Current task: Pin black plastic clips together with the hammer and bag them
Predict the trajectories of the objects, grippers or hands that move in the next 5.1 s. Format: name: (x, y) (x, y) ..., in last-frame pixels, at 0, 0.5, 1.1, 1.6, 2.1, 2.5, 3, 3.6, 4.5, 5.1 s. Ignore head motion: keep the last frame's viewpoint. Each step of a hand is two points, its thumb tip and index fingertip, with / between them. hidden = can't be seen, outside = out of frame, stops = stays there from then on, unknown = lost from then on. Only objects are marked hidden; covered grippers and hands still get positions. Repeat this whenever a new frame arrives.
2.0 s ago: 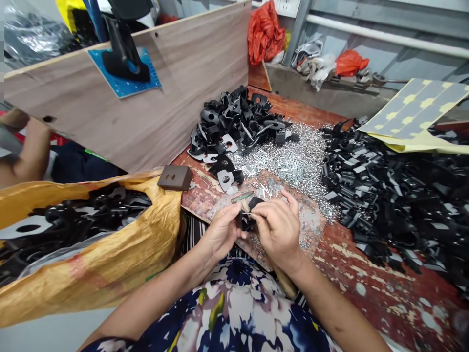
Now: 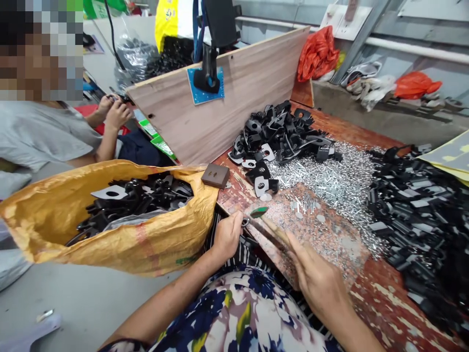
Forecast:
wooden-handled hammer: (283, 241) (300, 236) (309, 238) stops
black plastic clip assembly: (244, 225) (255, 235) outside hidden hidden hidden hidden hidden hidden hidden
black plastic clip plate with hole: (261, 186) (261, 186) (261, 186) (263, 184) (274, 221) (269, 216) (301, 236) (301, 235) (281, 227) (271, 225)
small black plastic clip lever: hidden hidden hidden hidden hidden (384, 215) (359, 243) (307, 248) (282, 235) (272, 235)
left hand: (241, 213)/(244, 227) (242, 217)/(249, 215) (279, 227)/(273, 225) (268, 225)/(266, 226) (281, 243)/(271, 240) (278, 229)/(264, 231) (313, 252)/(301, 249) (311, 246)/(306, 254) (286, 233)/(280, 239) (278, 237)/(273, 242)
right hand: (297, 256)/(288, 230) (294, 245)/(290, 230) outside (279, 186)/(273, 190) (329, 238)/(324, 222) (392, 231)/(375, 218) (360, 250)/(347, 237) (312, 253)/(302, 233) (338, 206)/(327, 206) (310, 194)/(309, 200)

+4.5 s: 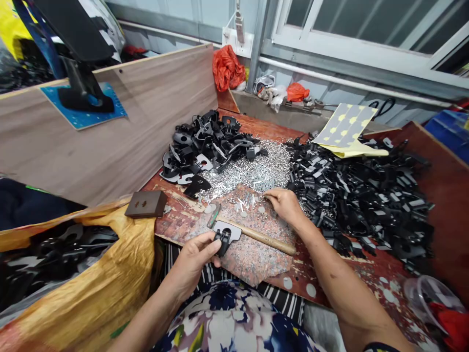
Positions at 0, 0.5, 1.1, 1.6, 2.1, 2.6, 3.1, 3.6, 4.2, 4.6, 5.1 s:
wooden-handled hammer: (253, 234) (253, 234) (253, 234) (253, 234) (253, 234) (253, 234) (253, 234) (253, 234) (253, 234) (253, 234) (242, 234)
black plastic clip plate with hole: (226, 234) (216, 236) (217, 230) (209, 238) (158, 253) (146, 270) (185, 266) (189, 259) (191, 254) (186, 277) (189, 248)
small black plastic clip lever: (222, 243) (215, 247) (219, 244) (213, 254) (154, 265) (137, 285) (180, 278) (184, 271) (183, 278) (181, 283) hidden
thin metal pin: hidden hidden hidden hidden hidden (175, 243) (203, 255) (196, 261) hidden hidden hidden
left hand: (224, 240)/(223, 247) (219, 246)/(218, 252) (225, 248)/(221, 252) (218, 261)/(214, 269) (155, 264)/(153, 276) (124, 272)/(146, 272) (175, 262)/(183, 266) (183, 253)/(192, 250) (193, 256)/(193, 263) (191, 283)/(182, 265) (188, 239)/(195, 250)
right hand: (270, 195)/(263, 197) (247, 192)/(248, 197) (244, 193)/(243, 196) (213, 254)/(222, 259) (173, 204)/(171, 206) (181, 245)/(182, 244) (205, 256)/(203, 255) (204, 257)/(192, 254) (187, 273)/(188, 280) (207, 277)/(204, 277) (254, 242)/(254, 234)

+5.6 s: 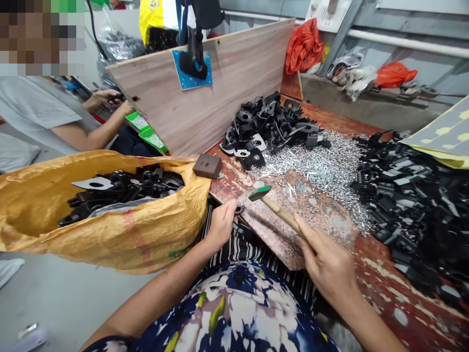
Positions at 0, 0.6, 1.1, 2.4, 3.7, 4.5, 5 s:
wooden-handled hammer: (289, 220) (290, 215) (304, 226) (273, 226) (339, 235) stops
black plastic clip plate with hole: (239, 211) (234, 233) (243, 259) (237, 212) hidden hidden hidden
black plastic clip plate with hole: hidden hidden hidden hidden (258, 172) (285, 222) (283, 223)
small black plastic clip lever: hidden hidden hidden hidden hidden (391, 215) (337, 237)
left hand: (235, 202)/(237, 217) (243, 211)/(244, 228) (246, 224)/(247, 243) (234, 199)/(237, 216) unknown
right hand: (301, 239)/(295, 217) (287, 230)/(282, 217) (265, 249)/(262, 243) (294, 243)/(285, 221) (272, 167)/(269, 170) (399, 222)/(389, 213) (343, 240)/(332, 234)

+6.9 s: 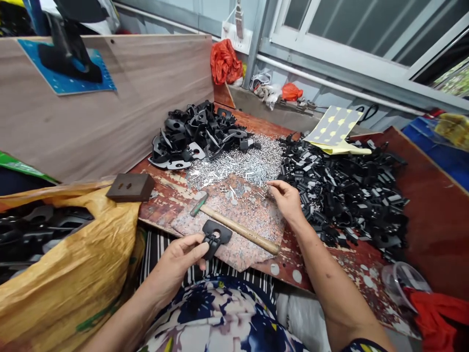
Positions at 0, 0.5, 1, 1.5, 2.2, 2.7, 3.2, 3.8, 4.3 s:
wooden-handled hammer: (234, 227) (234, 227) (234, 227) (234, 227) (234, 227) (234, 227) (229, 223) (215, 231) (226, 219)
black plastic clip plate with hole: (216, 235) (219, 236) (213, 231) (214, 236) (197, 227) (197, 231) (168, 241) (178, 233) (184, 243)
small black plastic clip lever: (210, 248) (211, 250) (211, 250) (202, 247) (192, 244) hidden hidden hidden hidden
left hand: (211, 245)/(210, 253) (214, 242)/(209, 255) (216, 239)/(208, 256) (207, 243)/(201, 252) (193, 227)/(199, 234) (192, 238)/(190, 249) (162, 237)/(173, 232) (170, 221)/(176, 237) (173, 222)/(185, 221)
right hand: (270, 189)/(263, 186) (246, 198)/(244, 205) (217, 242)/(215, 243) (260, 189)/(255, 192) (206, 231)/(197, 225) (185, 261)/(186, 261) (231, 228)/(236, 224) (238, 240)/(221, 222) (220, 246)/(210, 232)

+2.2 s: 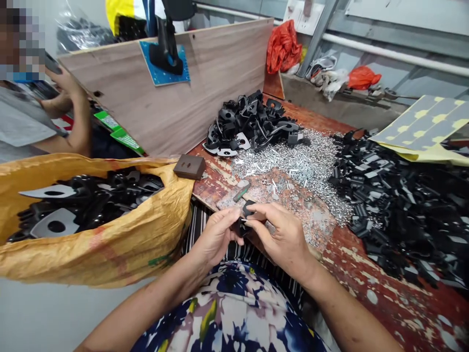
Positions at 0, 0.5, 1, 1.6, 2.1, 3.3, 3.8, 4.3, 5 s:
wooden-handled hammer: (245, 197) (245, 197) (269, 216) (256, 221) (267, 212) (272, 212) stops
black plastic clip plate with hole: (247, 212) (245, 216) (216, 218) (223, 214) (229, 223) hidden hidden hidden hidden
black plastic clip plate with hole: hidden hidden hidden hidden hidden (229, 161) (253, 233) (281, 239) (280, 234)
small black plastic clip lever: hidden hidden hidden hidden hidden hidden (354, 224) (337, 224) (276, 248)
left hand: (243, 211)/(245, 219) (241, 221)/(236, 230) (213, 214)/(220, 212) (218, 202)/(221, 216) (224, 203)/(231, 204) (209, 207)/(216, 202) (246, 221)/(247, 221) (277, 246)/(272, 243) (281, 244)/(280, 248)
right hand: (255, 218)/(248, 210) (235, 240)/(234, 240) (272, 222)/(277, 220) (281, 235)/(268, 213) (262, 236)/(255, 220) (239, 172)/(232, 169) (348, 227)/(340, 218) (350, 231)/(336, 220) (282, 242)/(272, 232)

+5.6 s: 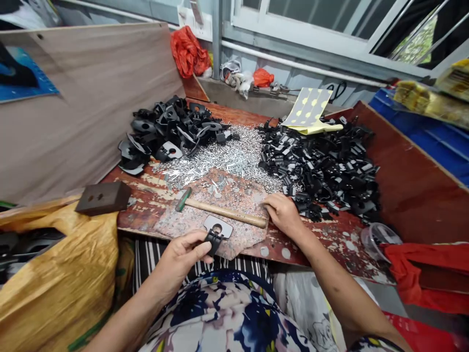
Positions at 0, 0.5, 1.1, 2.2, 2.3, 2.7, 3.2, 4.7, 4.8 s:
black plastic clip plate with hole: (217, 232) (214, 240) (194, 231) (174, 228) (175, 229) (176, 227) (184, 227) stops
small black plastic clip lever: (211, 244) (214, 258) (183, 247) (166, 247) (168, 247) (176, 245) (181, 248) (176, 247) (176, 247)
thin metal pin: hidden hidden hidden (176, 240) (174, 243) (176, 251) (181, 252) (178, 239) (178, 238)
left hand: (215, 243)/(216, 244) (217, 263)/(216, 272) (188, 241)/(183, 251) (162, 228)/(173, 236) (163, 228)/(176, 236) (174, 235)/(171, 253) (180, 243)/(182, 251) (174, 231)/(182, 237) (174, 230)/(183, 237)
right hand: (267, 204)/(262, 208) (216, 273)/(220, 255) (217, 182)/(219, 174) (184, 236)/(182, 241) (184, 240)/(181, 246) (189, 251)/(178, 255) (192, 248)/(185, 252) (187, 236)/(186, 242) (189, 236)/(188, 241)

